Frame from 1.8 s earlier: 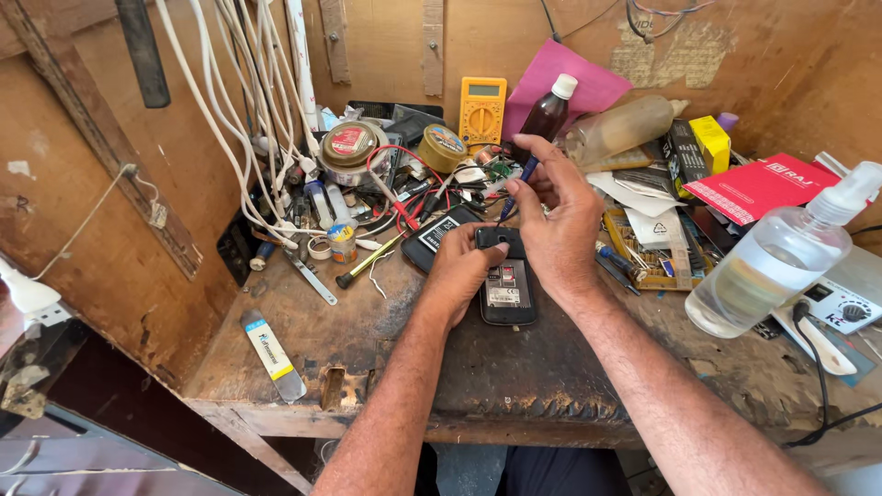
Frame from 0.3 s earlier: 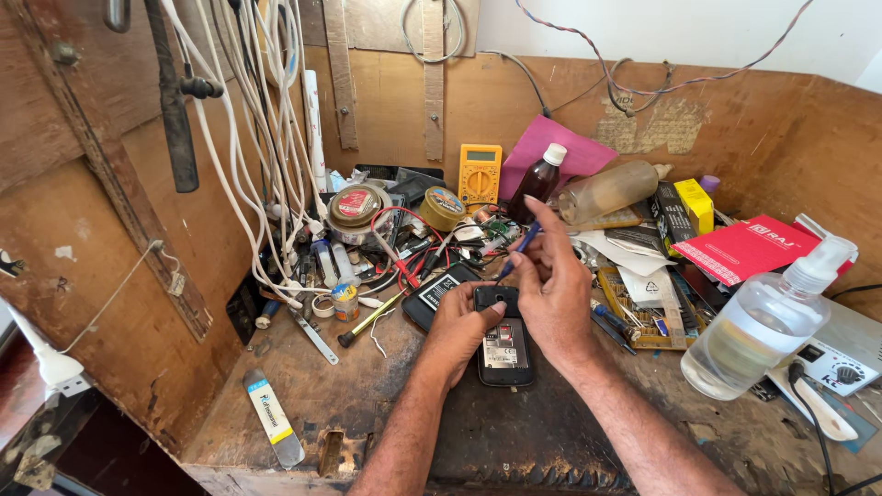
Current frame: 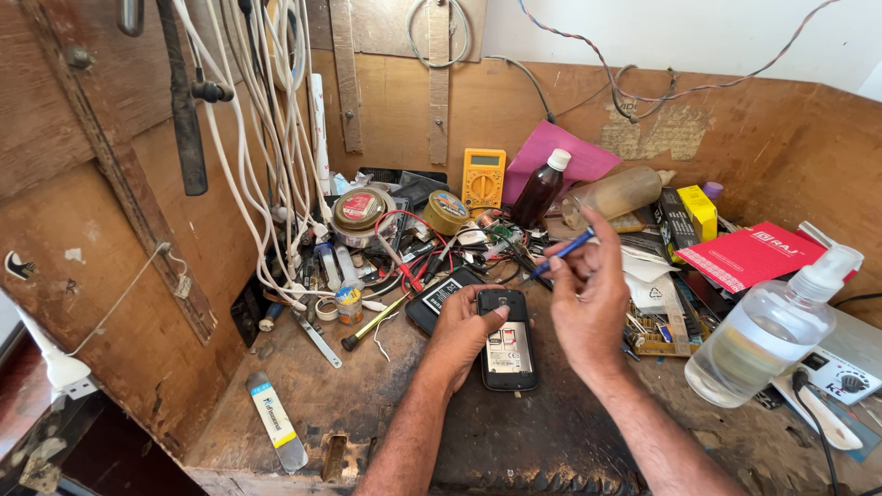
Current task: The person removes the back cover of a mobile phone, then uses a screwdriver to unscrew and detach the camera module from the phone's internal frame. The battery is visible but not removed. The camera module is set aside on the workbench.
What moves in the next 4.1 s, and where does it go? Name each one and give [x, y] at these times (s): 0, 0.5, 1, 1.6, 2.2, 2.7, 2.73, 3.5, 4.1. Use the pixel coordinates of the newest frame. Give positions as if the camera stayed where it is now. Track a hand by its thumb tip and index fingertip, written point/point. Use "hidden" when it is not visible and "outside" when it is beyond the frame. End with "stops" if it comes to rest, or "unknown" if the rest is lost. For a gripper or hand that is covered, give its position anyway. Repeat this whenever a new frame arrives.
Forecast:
blue precision screwdriver: [558, 255] [552, 263] [537, 263] [538, 267] [543, 264] [550, 270] [549, 268] [544, 263] [542, 261]
right hand: [559, 264]/[586, 211] [549, 269]/[573, 222] [532, 269]/[550, 218] [522, 271]/[546, 226] [526, 276]/[553, 225] [537, 278]/[566, 227] [536, 276]/[564, 228] [540, 265]/[559, 217] [537, 250]/[549, 211]

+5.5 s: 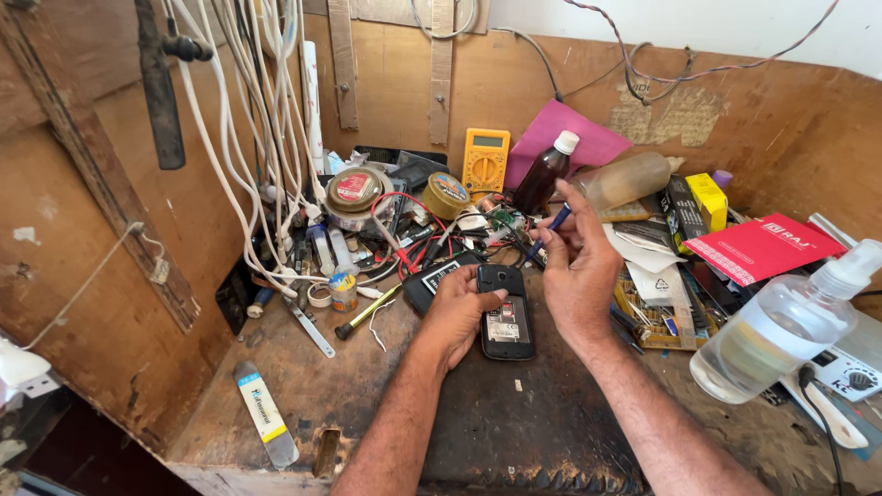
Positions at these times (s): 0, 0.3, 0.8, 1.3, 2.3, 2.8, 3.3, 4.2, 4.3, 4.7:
black mobile phone with open back: [504, 314] [508, 316] [506, 319] [506, 317] [502, 310] [550, 287] [540, 279] [504, 307] [505, 304] [497, 301]
blue precision screwdriver: [543, 237] [549, 238] [549, 239] [549, 238] [614, 283] [616, 284] [623, 282] [616, 293] [608, 314] [590, 313]
left hand: [505, 294]/[502, 271] [507, 298]/[502, 271] [507, 298]/[509, 277] [507, 296]/[507, 277] [501, 277]/[502, 256] [541, 296]/[553, 284] [525, 291]/[548, 270] [505, 280]/[502, 266] [503, 281]/[500, 266] [493, 276]/[486, 261]
right hand: [543, 230]/[560, 181] [541, 232]/[559, 190] [550, 234]/[563, 185] [537, 238]/[562, 190] [611, 283]/[660, 249] [615, 286]/[662, 251] [623, 280]/[673, 249] [606, 298]/[616, 285] [596, 324]/[601, 314] [574, 327]/[585, 328]

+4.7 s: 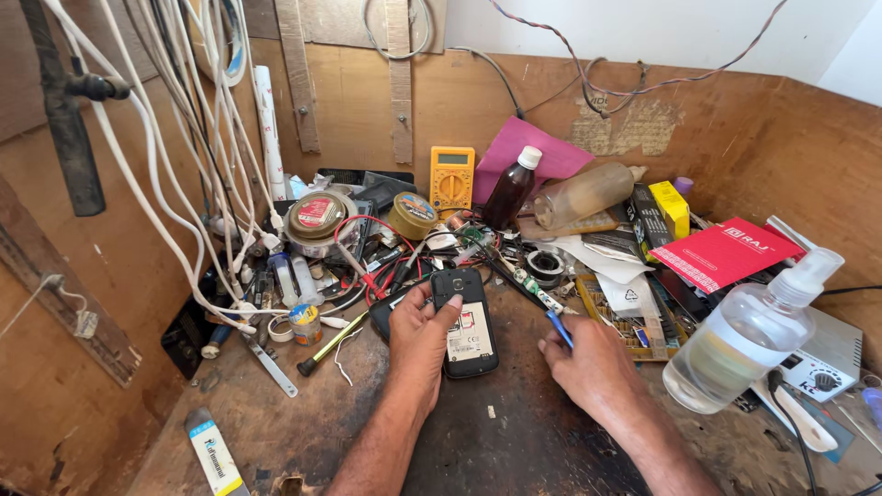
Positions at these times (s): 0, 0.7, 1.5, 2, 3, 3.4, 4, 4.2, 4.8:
black mobile phone with open back: [464, 324] [466, 321] [465, 332] [466, 337] [467, 337] [469, 340] stops
blue precision screwdriver: [560, 329] [549, 311] [550, 253] [519, 249] [505, 259] [494, 255] stops
left hand: [458, 299]/[452, 283] [464, 299]/[461, 273] [464, 296]/[454, 288] [464, 313]/[460, 277] stops
right hand: [545, 345]/[556, 345] [522, 323]/[550, 328] [542, 265]/[533, 258] [513, 248]/[532, 228] [498, 258]/[521, 220] [486, 258]/[505, 199] [485, 252]/[500, 205] [499, 247]/[516, 193] [488, 249]/[504, 210]

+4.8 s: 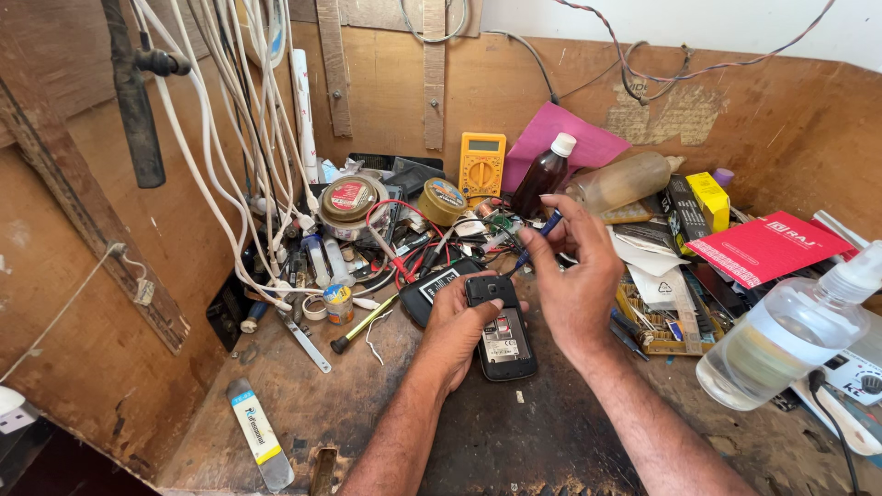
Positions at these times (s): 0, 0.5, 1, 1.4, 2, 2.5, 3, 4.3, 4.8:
black mobile phone with open back: [502, 329] [502, 329] [503, 329] [503, 325] [552, 284] [540, 278] hidden [498, 314] [501, 317]
blue precision screwdriver: [537, 240] [539, 239] [555, 244] [618, 285] [612, 289] [613, 289] [612, 288] [572, 299] [614, 276]
left hand: [499, 305]/[497, 275] [502, 305]/[500, 276] [502, 303]/[499, 277] [509, 296]/[491, 258] [533, 299]/[548, 289] [535, 288]/[545, 262] [528, 311]/[533, 304] [443, 251]/[496, 260] [498, 297]/[504, 272]
right hand: [527, 234]/[546, 195] [530, 235]/[551, 186] [555, 250]/[592, 189] [616, 283]/[662, 248] [608, 288]/[647, 252] [611, 286]/[649, 252] [606, 287]/[644, 252] [569, 300]/[572, 287] [622, 267]/[604, 273]

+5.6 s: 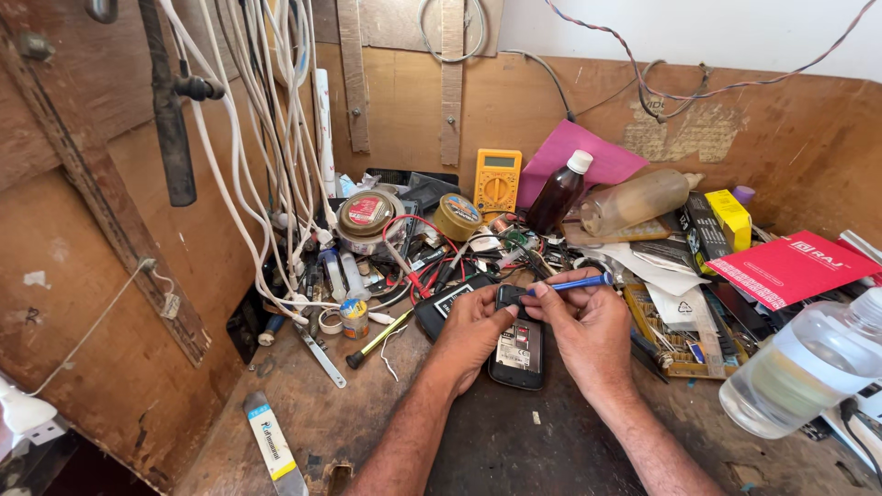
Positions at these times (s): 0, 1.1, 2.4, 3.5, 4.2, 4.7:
blue precision screwdriver: [565, 285] [572, 296] [568, 304] [586, 314] [571, 322] [559, 312]
left hand: [517, 309]/[524, 294] [521, 309]/[530, 292] [518, 313]/[526, 293] [513, 312]/[507, 287] [522, 312]/[521, 294] [521, 315]/[520, 294]
right hand: [543, 286]/[546, 283] [552, 290]/[554, 291] [542, 298]/[550, 303] [574, 312]/[568, 302] [555, 324]/[553, 305] [539, 317]/[541, 303]

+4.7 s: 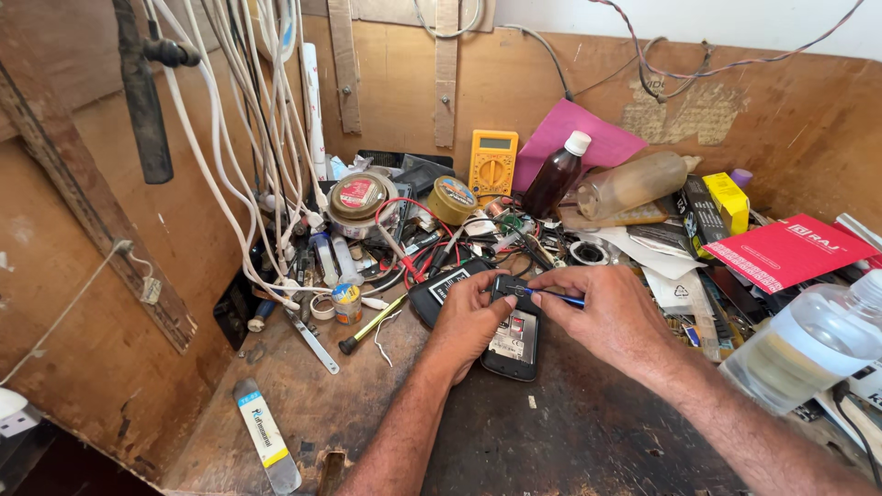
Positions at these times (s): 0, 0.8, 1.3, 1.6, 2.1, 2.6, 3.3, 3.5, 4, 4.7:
blue precision screwdriver: [555, 296] [553, 299] [581, 304] [579, 306] [591, 337] [593, 339] [608, 355] [608, 355] [608, 355] hidden
flat metal tweezers: [314, 344] [314, 344] [314, 344] [314, 344] [314, 344] [314, 344] [314, 344] [297, 337] [320, 348] [591, 310]
left hand: [516, 300]/[516, 278] [517, 301]/[520, 278] [518, 298]/[522, 284] [515, 298]/[512, 279] [513, 302]/[501, 276] [510, 307]/[495, 267] [509, 309]/[495, 270] [508, 308]/[496, 268] [513, 306]/[489, 273] [512, 301]/[505, 269]
right hand: [535, 302]/[537, 287] [528, 299]/[527, 286] [554, 294]/[556, 283] [579, 316]/[579, 301] [592, 341]/[602, 331] [582, 331]/[593, 316] [297, 361]/[329, 350] [298, 360]/[325, 350] [349, 334]/[358, 331] [598, 305]/[563, 298]

